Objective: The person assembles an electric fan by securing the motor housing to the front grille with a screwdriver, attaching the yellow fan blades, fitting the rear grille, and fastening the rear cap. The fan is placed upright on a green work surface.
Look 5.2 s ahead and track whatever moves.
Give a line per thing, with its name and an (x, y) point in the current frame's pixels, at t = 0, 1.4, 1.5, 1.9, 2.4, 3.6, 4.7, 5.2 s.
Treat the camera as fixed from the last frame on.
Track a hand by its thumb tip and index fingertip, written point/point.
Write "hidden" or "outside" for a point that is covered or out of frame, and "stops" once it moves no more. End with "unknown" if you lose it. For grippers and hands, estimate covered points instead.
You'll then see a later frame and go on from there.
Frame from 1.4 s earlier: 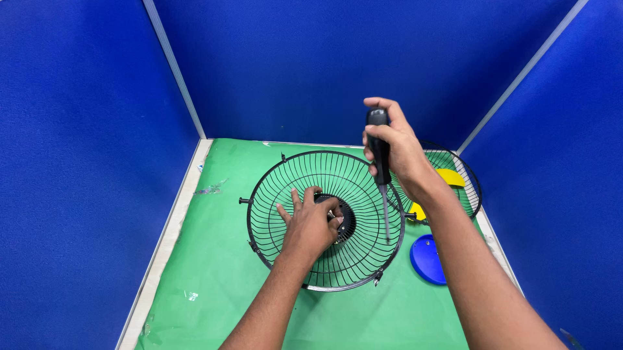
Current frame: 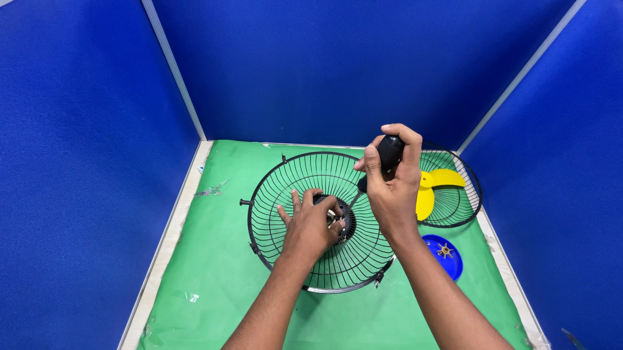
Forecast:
left hand: (343, 228)/(338, 217) (357, 235)/(327, 193) (356, 235)/(327, 192) (361, 243)/(325, 192) stops
right hand: (366, 146)/(384, 128) (359, 144)/(364, 124) (378, 146)/(366, 131) (378, 145)/(370, 123) (362, 144)/(365, 120) (380, 140)/(374, 113) (375, 143)/(370, 120) (362, 142)/(364, 124)

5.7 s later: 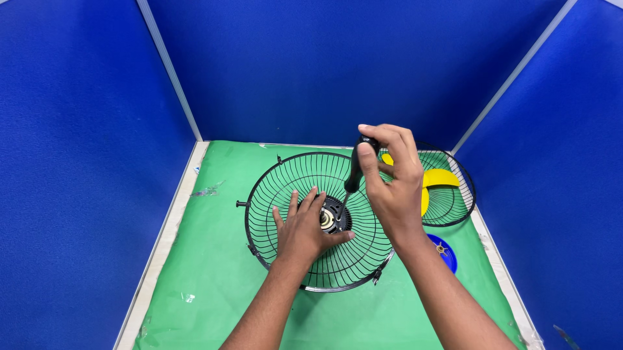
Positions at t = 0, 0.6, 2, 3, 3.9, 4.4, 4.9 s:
right hand: (362, 143)/(362, 125) (356, 143)/(362, 129) (362, 141)/(359, 121) (362, 143)/(365, 128) (378, 143)/(372, 129) (363, 141)/(360, 127) (361, 145)/(367, 129)

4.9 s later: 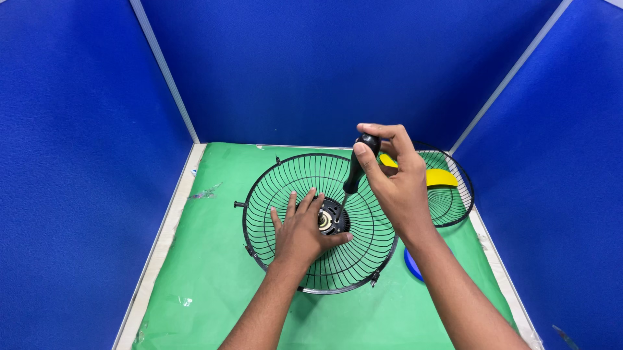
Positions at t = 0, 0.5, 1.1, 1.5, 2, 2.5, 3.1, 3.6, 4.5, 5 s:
black-handled screwdriver: (352, 181) (349, 183) (350, 179) (347, 184) (349, 183) (374, 177) (458, 268) (434, 245) (400, 194) (346, 224)
small silver screw: hidden hidden hidden hidden hidden hidden hidden hidden (365, 183) (350, 192)
left hand: (353, 244)/(320, 195) (352, 245)/(320, 195) (354, 245)/(320, 197) (352, 251)/(321, 198) (351, 253)/(322, 200) (353, 248)/(323, 196) (352, 247)/(322, 197) (349, 247)/(320, 196) (270, 209)/(285, 209) (262, 208)/(282, 210)
right hand: (359, 146)/(364, 131) (355, 154)/(362, 132) (356, 149)/(355, 123) (348, 154)/(349, 133) (352, 153)/(355, 133) (398, 136)/(405, 121) (432, 237)/(438, 240) (418, 242)/(429, 236) (367, 183)/(376, 185) (332, 239)/(339, 232)

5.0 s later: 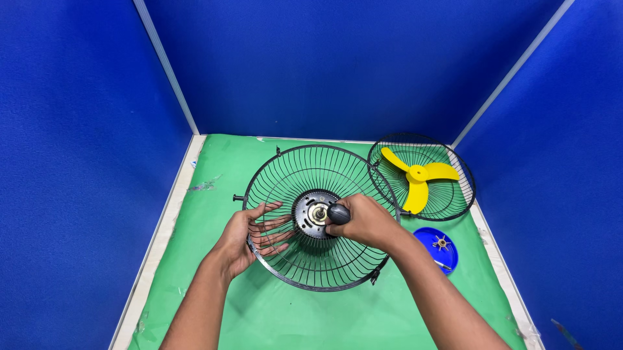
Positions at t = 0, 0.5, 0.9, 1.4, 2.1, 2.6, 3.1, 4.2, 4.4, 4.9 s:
black-handled screwdriver: (346, 219) (343, 217) (367, 209) (369, 209) (364, 226) (351, 220) (351, 219) (363, 229) (363, 229) (367, 203)
small silver screw: (350, 187) (334, 197) (322, 204) (320, 214) (325, 228) stops
left hand: (261, 202)/(282, 204) (274, 189)/(265, 176) (320, 203)/(322, 215) (318, 216)/(316, 216) (321, 237)/(318, 225) (321, 238)/(318, 226) (318, 234)/(320, 227) (322, 234)/(314, 230) (319, 229)/(313, 226) (321, 234)/(318, 224)
right hand: (331, 234)/(339, 227) (328, 230)/(334, 225) (327, 203)/(333, 202) (332, 202)/(339, 191) (335, 216)/(338, 202) (327, 233)/(337, 204) (327, 233)/(338, 200) (333, 224)/(336, 203) (333, 223)/(335, 205) (350, 158)/(353, 152)

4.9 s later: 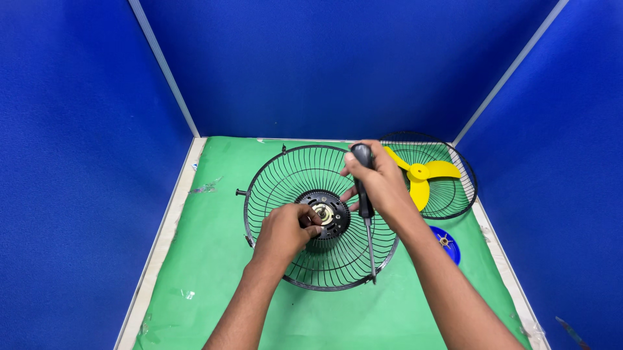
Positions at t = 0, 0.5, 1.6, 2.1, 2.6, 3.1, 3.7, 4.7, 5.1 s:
black-handled screwdriver: (366, 202) (355, 185) (332, 193) (330, 188) stops
left hand: (321, 233)/(317, 223) (319, 235)/(317, 225) (326, 249)/(306, 200) (329, 257)/(305, 199) stops
right hand: (349, 157)/(352, 151) (363, 149)/(378, 131) (328, 162)/(332, 143) (345, 155)/(337, 139) (325, 159)/(335, 138) (342, 158)/(338, 140) (335, 151)/(339, 139) (315, 164)/(322, 144) (335, 160)/(323, 143)

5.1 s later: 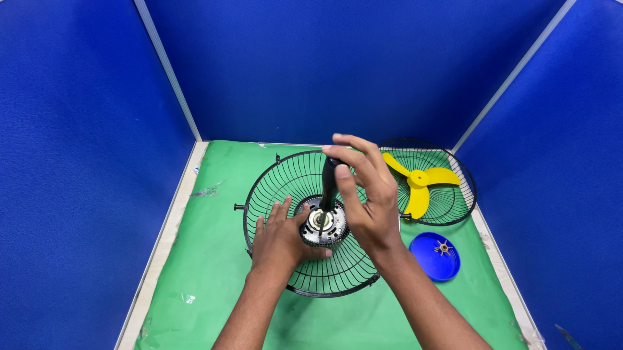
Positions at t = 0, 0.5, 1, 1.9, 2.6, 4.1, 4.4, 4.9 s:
right hand: (338, 167)/(327, 150) (334, 163)/(327, 144) (321, 170)/(327, 145) (328, 166)/(327, 146) (339, 169)/(330, 148) (340, 169)/(331, 152) (335, 170)/(327, 153) (329, 172)/(321, 157)

